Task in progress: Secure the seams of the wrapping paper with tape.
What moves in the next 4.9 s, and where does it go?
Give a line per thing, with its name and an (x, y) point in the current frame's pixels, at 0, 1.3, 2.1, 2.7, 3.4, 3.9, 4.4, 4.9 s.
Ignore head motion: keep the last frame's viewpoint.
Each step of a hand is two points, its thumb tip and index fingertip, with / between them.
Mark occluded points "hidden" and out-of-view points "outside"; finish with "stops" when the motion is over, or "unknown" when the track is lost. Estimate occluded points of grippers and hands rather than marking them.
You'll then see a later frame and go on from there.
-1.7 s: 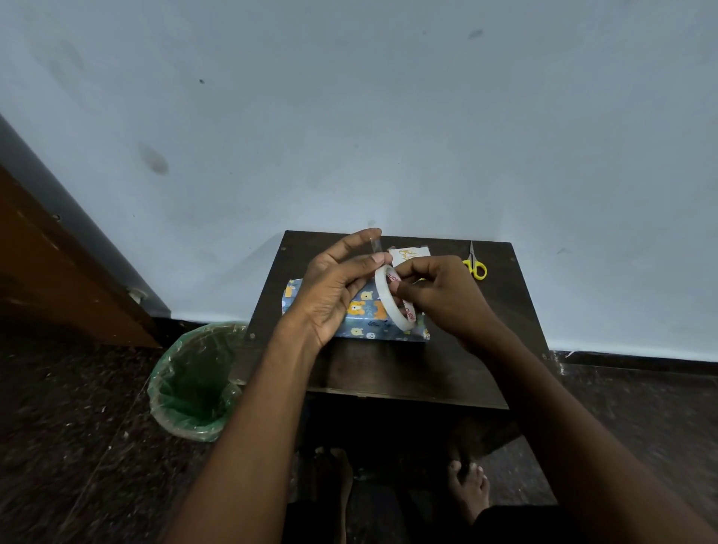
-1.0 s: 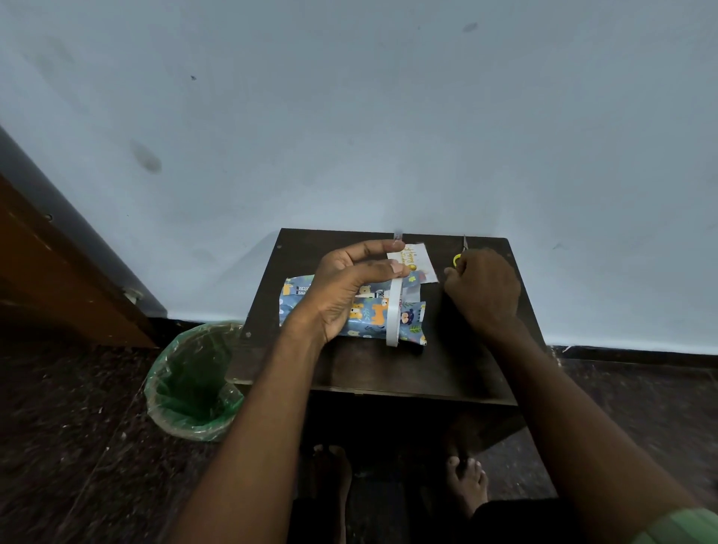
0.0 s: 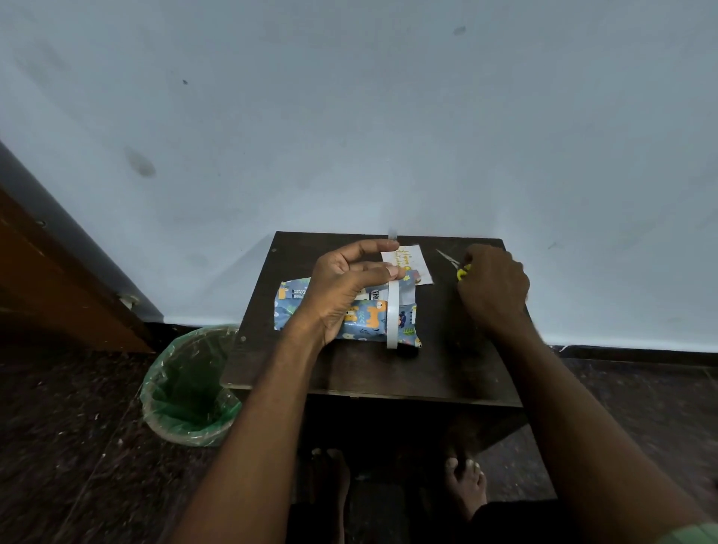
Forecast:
yellow-handled scissors: (459, 267) (437, 278) (437, 282) (446, 285) (449, 301) stops
left hand: (398, 274)/(395, 251) (400, 271)/(395, 250) (400, 282)/(400, 259) (399, 279)/(392, 251) (398, 280)/(396, 257) (393, 266)/(398, 264) (395, 267)/(398, 264) (380, 255)/(395, 263)
right hand: (473, 278)/(467, 272) (450, 287)/(431, 273) (447, 283)/(424, 271) (459, 294)/(440, 281) (465, 278)/(451, 272) (406, 248)/(402, 249) (407, 252)/(405, 244) (414, 244)/(413, 242)

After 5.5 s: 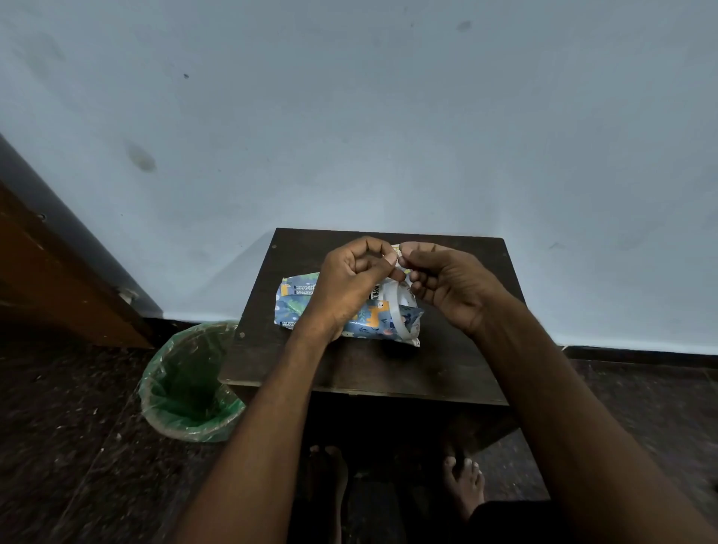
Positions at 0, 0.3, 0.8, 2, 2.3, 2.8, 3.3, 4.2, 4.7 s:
left hand: (391, 259)/(393, 261) (387, 261)/(390, 261) (394, 261)/(396, 263) (400, 263)/(401, 261) (406, 268)/(403, 264) (403, 266)/(400, 258) (407, 275)/(401, 264) (395, 245)/(396, 263) (394, 244)/(396, 264)
right hand: (405, 258)/(401, 253) (402, 262)/(397, 258) (410, 263)/(409, 267) (413, 264)/(410, 274) (416, 269)/(414, 274) (409, 271)/(405, 273) (406, 274)/(411, 280) (461, 260)/(445, 248) (467, 253)/(451, 241)

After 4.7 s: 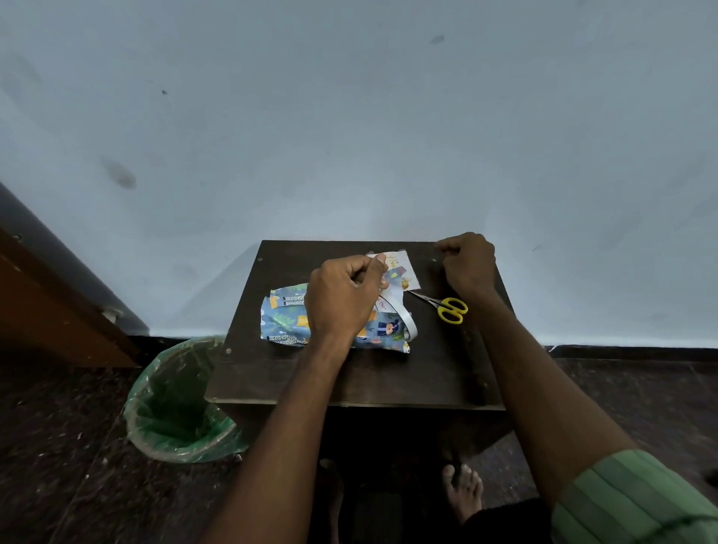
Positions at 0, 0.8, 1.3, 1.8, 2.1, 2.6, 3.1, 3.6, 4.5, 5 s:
roll of clear tape: (398, 314) (388, 299) (383, 285) (392, 286) (395, 284) (391, 293) (389, 294) (402, 299) (390, 313) (393, 311)
left hand: (379, 254)/(382, 273) (371, 276)/(377, 248) (360, 272)/(363, 234) (355, 259)/(368, 252) (365, 263)/(372, 249) (364, 257)/(368, 255) (357, 247)/(363, 248) (384, 264)/(376, 247) (401, 285)/(395, 257) (404, 282)/(401, 256)
right hand: (452, 259)/(436, 248) (403, 292)/(395, 253) (383, 276)/(381, 273) (390, 263)/(383, 257) (386, 263)/(380, 257) (382, 271)/(374, 268) (388, 275)/(377, 273) (402, 275)/(394, 276) (455, 305)/(441, 303) (451, 301)/(446, 295)

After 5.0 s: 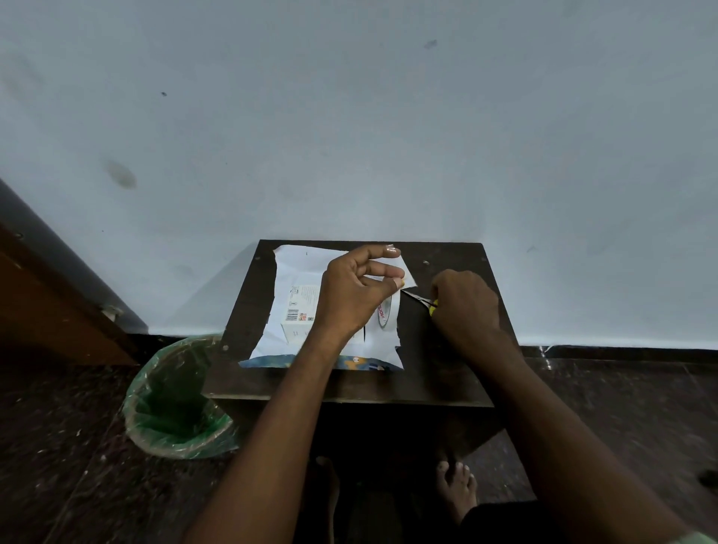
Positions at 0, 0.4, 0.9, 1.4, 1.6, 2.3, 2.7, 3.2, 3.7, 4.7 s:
roll of clear tape: (387, 310) (387, 308) (387, 310) (387, 311) (385, 309) (385, 306) (387, 302) (391, 299) (377, 267) hidden
yellow-handled scissors: (429, 304) (438, 268) (427, 280) (423, 279) (433, 280) (425, 309) (419, 315) stops
left hand: (398, 282)/(395, 256) (389, 272)/(388, 252) (389, 274)/(390, 255) (393, 277)/(394, 251) (390, 273)/(375, 235) (392, 274)/(371, 224) (396, 273)/(370, 220) (396, 270)/(362, 218) (386, 264)/(355, 212) (381, 297)/(354, 227)
right hand: (445, 300)/(440, 294) (458, 282)/(430, 268) (434, 295)/(418, 276) (429, 287)/(413, 276) (441, 290)/(423, 276) (443, 295)/(434, 292) (397, 267)/(398, 262) (404, 266)/(404, 264) (396, 271)/(397, 269) (419, 270)/(423, 256)

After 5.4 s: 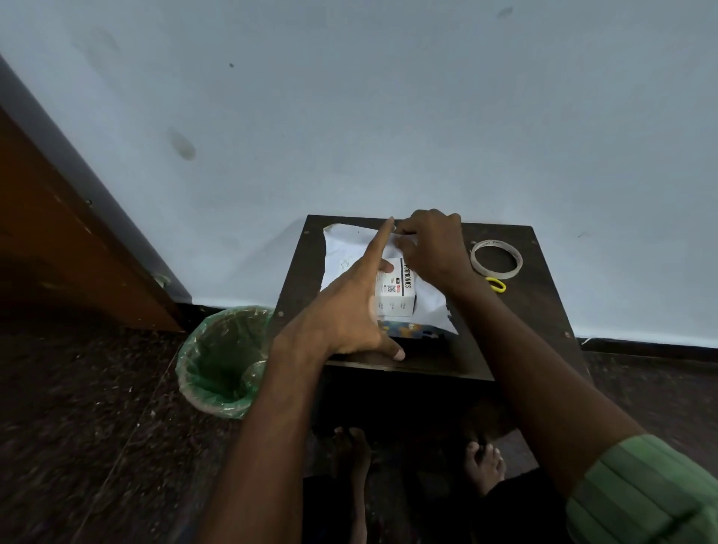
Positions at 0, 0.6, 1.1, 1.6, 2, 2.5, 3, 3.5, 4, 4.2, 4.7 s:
left hand: (402, 355)/(391, 220) (372, 291)/(349, 206) (369, 291)/(341, 208) (370, 286)/(353, 206) (359, 280)/(355, 213) (349, 275)/(356, 215) (358, 273)/(355, 208) (367, 281)/(362, 210) (381, 285)/(372, 212) (393, 300)/(373, 213) (388, 289)/(384, 264)
right hand: (406, 236)/(397, 239) (398, 258)/(392, 261) (402, 262)/(390, 264) (393, 265)/(412, 282) (401, 293)/(413, 286) (405, 288)/(421, 288) (410, 282)/(412, 279) (385, 299)/(388, 279) (394, 286)/(394, 278) (395, 278)/(393, 274) (398, 289)/(396, 270)

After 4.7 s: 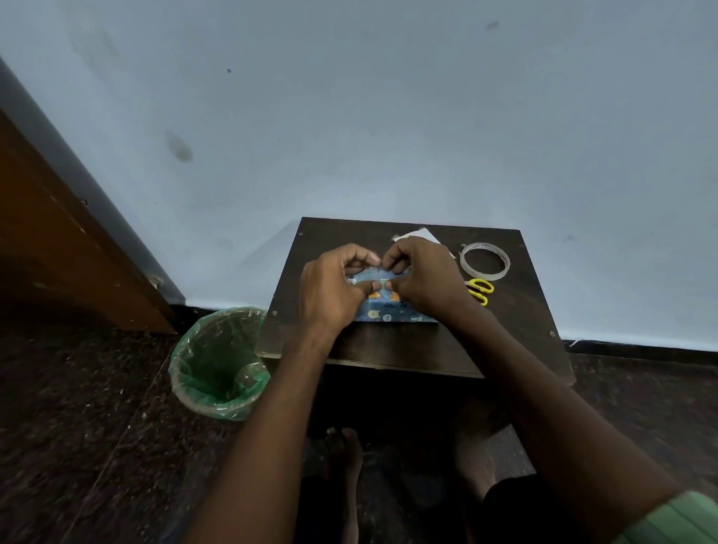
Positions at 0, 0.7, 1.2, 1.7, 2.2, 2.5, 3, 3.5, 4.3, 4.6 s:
left hand: (380, 288)/(376, 264) (381, 283)/(378, 270) (374, 279)/(370, 274) (369, 274)/(366, 268) (376, 274)/(365, 269) (367, 271)/(364, 269) (364, 270)/(364, 268) (366, 269)/(365, 268) (357, 270)/(363, 261) (352, 269)/(367, 258)
right hand: (390, 288)/(388, 270) (382, 267)/(383, 269) (391, 268)/(388, 276) (384, 269)/(382, 278) (379, 276)/(377, 268) (381, 265)/(381, 261) (381, 272)/(381, 266) (371, 273)/(380, 265) (372, 271)/(377, 266) (418, 266)/(413, 250)

